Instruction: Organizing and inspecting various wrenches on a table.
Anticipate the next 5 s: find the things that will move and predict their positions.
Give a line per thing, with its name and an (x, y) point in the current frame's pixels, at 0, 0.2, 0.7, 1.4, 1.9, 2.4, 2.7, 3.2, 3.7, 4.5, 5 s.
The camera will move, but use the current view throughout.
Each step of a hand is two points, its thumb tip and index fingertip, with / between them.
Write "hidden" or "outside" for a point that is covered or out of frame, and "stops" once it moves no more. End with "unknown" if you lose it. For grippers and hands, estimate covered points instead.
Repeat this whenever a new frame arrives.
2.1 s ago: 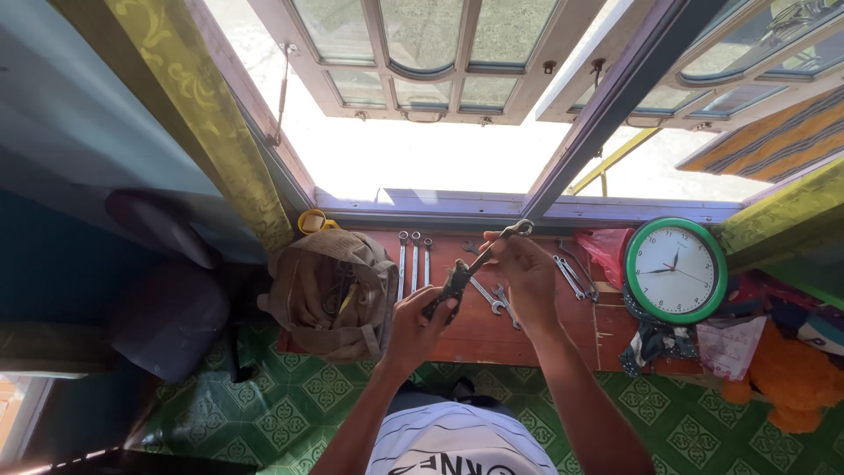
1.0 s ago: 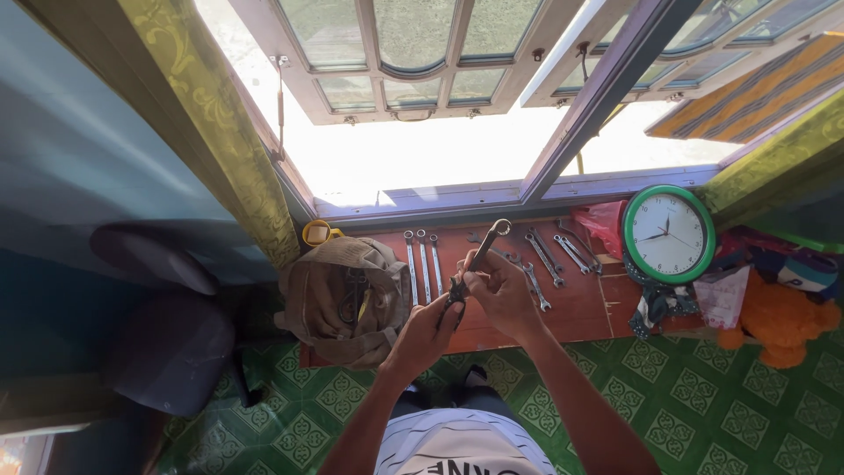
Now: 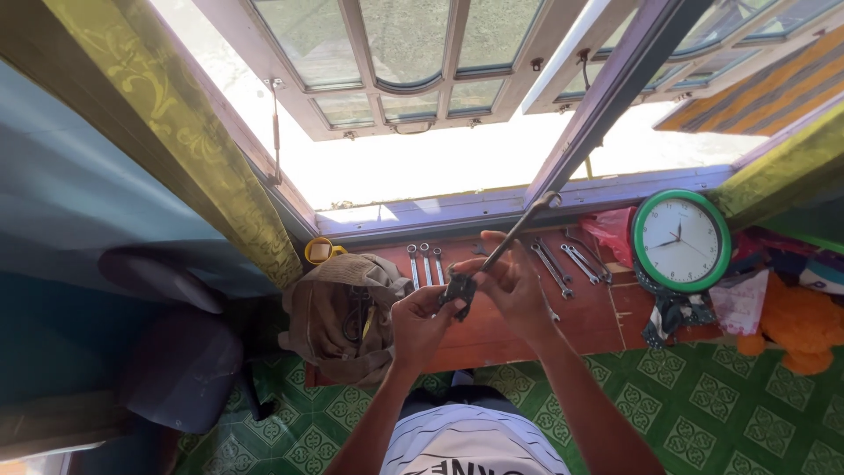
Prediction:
long dark double-ended ring wrench: (505, 243) (507, 227) (516, 205) (512, 201) (513, 200) (513, 201) (513, 202) (523, 214) (525, 218) stops
small dark green dotted cloth: (459, 292) (463, 280) (461, 265) (458, 250) (457, 250) (465, 256) (472, 269) (484, 278) (491, 290) (480, 299) (476, 291)
left hand: (459, 302)/(456, 290) (462, 289)/(461, 275) (458, 269)/(462, 261) (469, 260)/(464, 258) (463, 257)/(454, 248) (469, 257)/(465, 247) (472, 262)/(472, 257) (481, 272)/(483, 271) (486, 280)/(486, 291) (474, 283)/(476, 306) (470, 276)/(473, 293)
right hand: (476, 275)/(484, 236) (477, 259)/(482, 229) (486, 239)/(489, 209) (486, 234)/(485, 205) (484, 233)/(484, 205) (486, 234)/(486, 206) (486, 236)/(486, 209) (497, 247)/(498, 221) (499, 255)/(500, 227) stops

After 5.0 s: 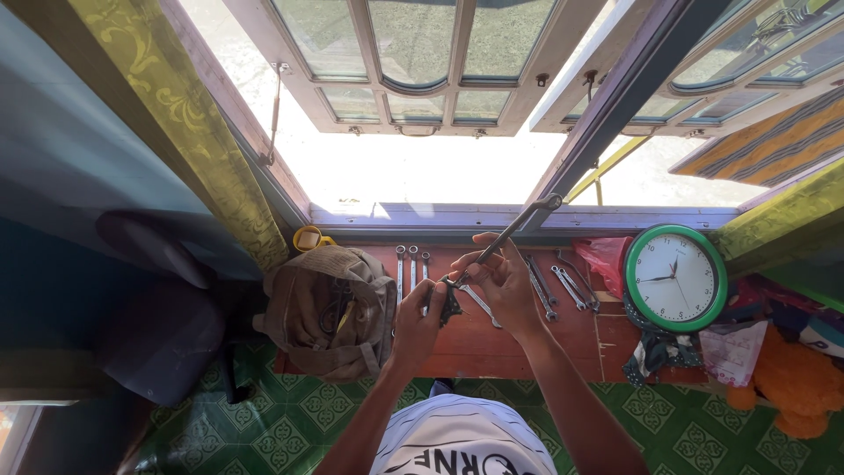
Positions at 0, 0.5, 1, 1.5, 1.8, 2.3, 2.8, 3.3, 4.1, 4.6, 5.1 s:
long dark double-ended ring wrench: (501, 239) (502, 233) (499, 236) (491, 243) (489, 245) (490, 240) (494, 233) (492, 223) (482, 222) (474, 227) (452, 242)
small dark green dotted cloth: (447, 301) (445, 285) (449, 292) (451, 298) (446, 298) (447, 293) (448, 285) (445, 273) (434, 270) (426, 278) (393, 270)
left hand: (443, 285)/(445, 302) (445, 280)/(449, 282) (446, 286)/(451, 287) (456, 299)/(455, 293) (455, 303)/(450, 297) (458, 295)/(452, 288) (458, 288)/(452, 281) (457, 276)/(451, 269) (444, 276)/(443, 264) (432, 280)/(432, 267) (395, 282)/(397, 280)
right hand: (471, 267)/(476, 238) (469, 260)/(474, 233) (468, 265)/(474, 238) (461, 275)/(467, 247) (461, 276)/(466, 250) (462, 270)/(467, 242) (466, 265)/(469, 236) (463, 253)/(468, 226) (454, 250)/(459, 223) (444, 254)/(451, 229) (422, 266)/(428, 249)

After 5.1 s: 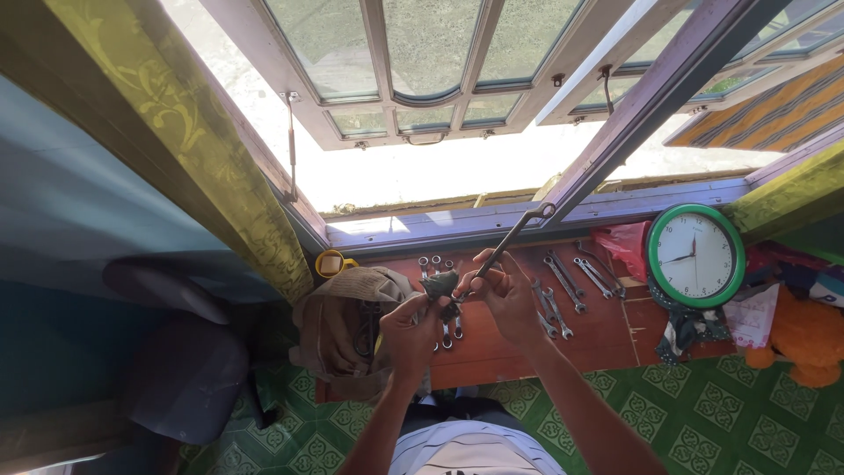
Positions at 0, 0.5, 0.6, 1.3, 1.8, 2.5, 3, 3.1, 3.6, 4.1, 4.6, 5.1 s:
long dark double-ended ring wrench: (498, 251) (453, 276) (450, 277) (458, 300) (470, 300) (520, 261) (533, 259) (525, 265) (513, 269) (496, 285) (505, 292) (491, 248)
small dark green dotted cloth: (440, 286) (452, 267) (449, 268) (448, 277) (459, 280) (501, 253) (530, 250) (517, 248) (513, 257) (501, 271) (508, 279) (508, 299)
left hand: (445, 299)/(445, 296) (436, 306)/(444, 277) (447, 299)/(445, 268) (447, 283)/(444, 264) (455, 282)/(458, 265) (489, 240)/(489, 222) (537, 252)/(538, 244) (523, 251)/(527, 246) (521, 267)/(525, 260) (507, 278)/(513, 273) (508, 280)/(516, 273) (510, 297)/(514, 300)
right hand: (472, 279)/(475, 261) (453, 306)/(445, 298) (455, 303)/(446, 304) (472, 317)/(465, 333) (485, 314)/(483, 336) (530, 278)/(539, 290) (541, 272)/(543, 293) (537, 279)/(543, 295) (522, 286)/(508, 288) (513, 317)/(504, 308) (519, 331)/(502, 329) (520, 312)/(509, 311)

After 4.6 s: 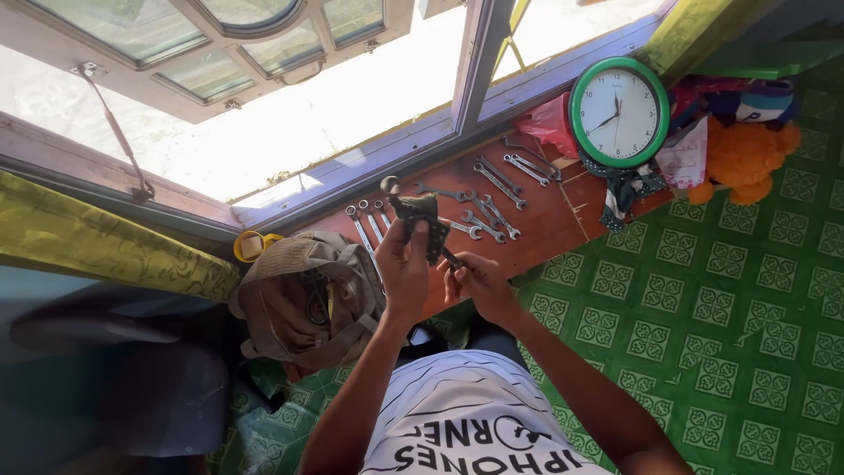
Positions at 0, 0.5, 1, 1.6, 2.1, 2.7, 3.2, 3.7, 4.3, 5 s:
long dark double-ended ring wrench: (429, 235) (398, 194) (472, 202) (465, 204) (464, 198) (454, 198) (451, 206) (449, 208) (448, 226) (448, 234)
small dark green dotted cloth: (422, 223) (428, 244) (451, 264) (422, 267) (422, 253) (428, 262) (400, 268) (341, 290) (343, 289) (341, 281)
left hand: (423, 224)/(429, 214) (429, 241)/(435, 242) (452, 268)/(458, 263) (414, 269)/(435, 263) (419, 266)/(420, 257) (421, 276)/(428, 270) (399, 278)/(400, 267) (351, 290)/(329, 283) (384, 295)/(355, 280) (371, 290)/(354, 278)
right hand: (456, 268)/(442, 270) (451, 250)/(441, 251) (457, 220)/(451, 217) (449, 227)/(443, 204) (448, 228)/(446, 204) (442, 231)/(437, 210) (442, 227)/(437, 203) (445, 228)/(437, 206) (450, 238)/(437, 224) (448, 244)/(442, 229)

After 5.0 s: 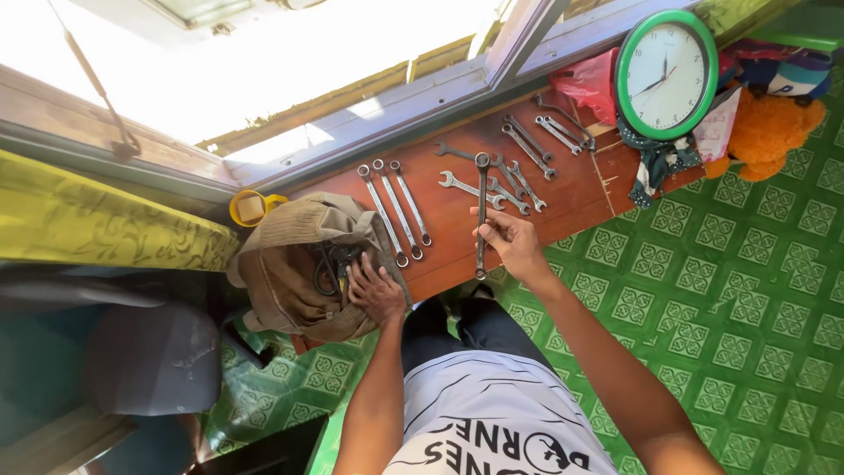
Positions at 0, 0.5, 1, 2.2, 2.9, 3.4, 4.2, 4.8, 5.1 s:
long dark double-ended ring wrench: (481, 216) (475, 206) (448, 193) (425, 196) stops
left hand: (381, 267)/(363, 253) (378, 269)/(363, 254) (376, 269)/(359, 252) (377, 269)/(359, 252) (376, 270)/(359, 253) (376, 270)/(359, 254) (377, 270)/(360, 254) (382, 263)/(363, 248) (380, 250)/(349, 247)
right hand: (481, 228)/(474, 210) (473, 218)/(469, 196) (449, 202)/(447, 181) (427, 198)/(426, 190) (424, 198)/(424, 193) (425, 199)/(425, 194) (429, 197)/(428, 192) (438, 207)/(437, 201) (448, 209)/(447, 205)

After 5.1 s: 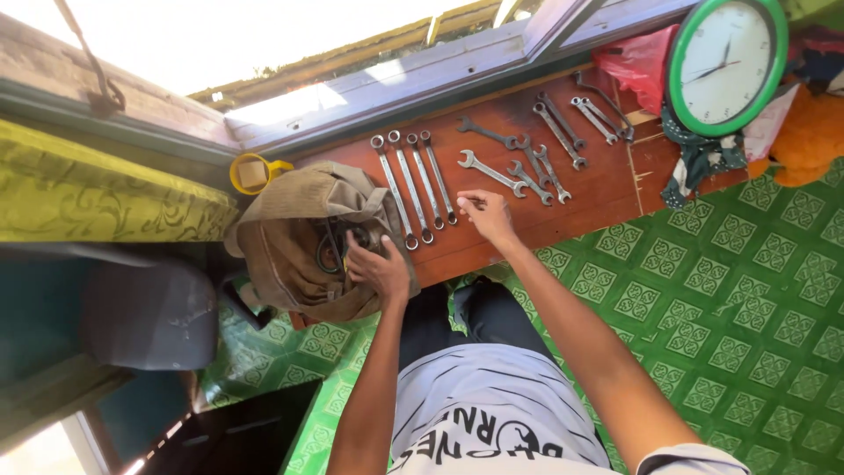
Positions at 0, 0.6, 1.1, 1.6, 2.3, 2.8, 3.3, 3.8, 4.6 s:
small dark green dotted cloth: (359, 237) (470, 204) (511, 184) (504, 176) (515, 164) (509, 171) (504, 178) (498, 189) (487, 200)
left hand: (385, 238)/(353, 232) (467, 206)/(458, 204) (512, 186)/(502, 186) (502, 180)/(493, 181) (515, 168)/(509, 171) (502, 165)/(498, 168) (496, 170)/(494, 173) (489, 179)/(486, 180) (476, 191)/(475, 192)
right hand: (462, 201)/(460, 195) (546, 193)/(542, 188) (611, 163)/(610, 157) (621, 139)/(621, 131) (579, 147)/(577, 141) (578, 145)/(581, 142) (574, 146)/(581, 140) (572, 146)/(578, 146) (567, 159)/(561, 154)

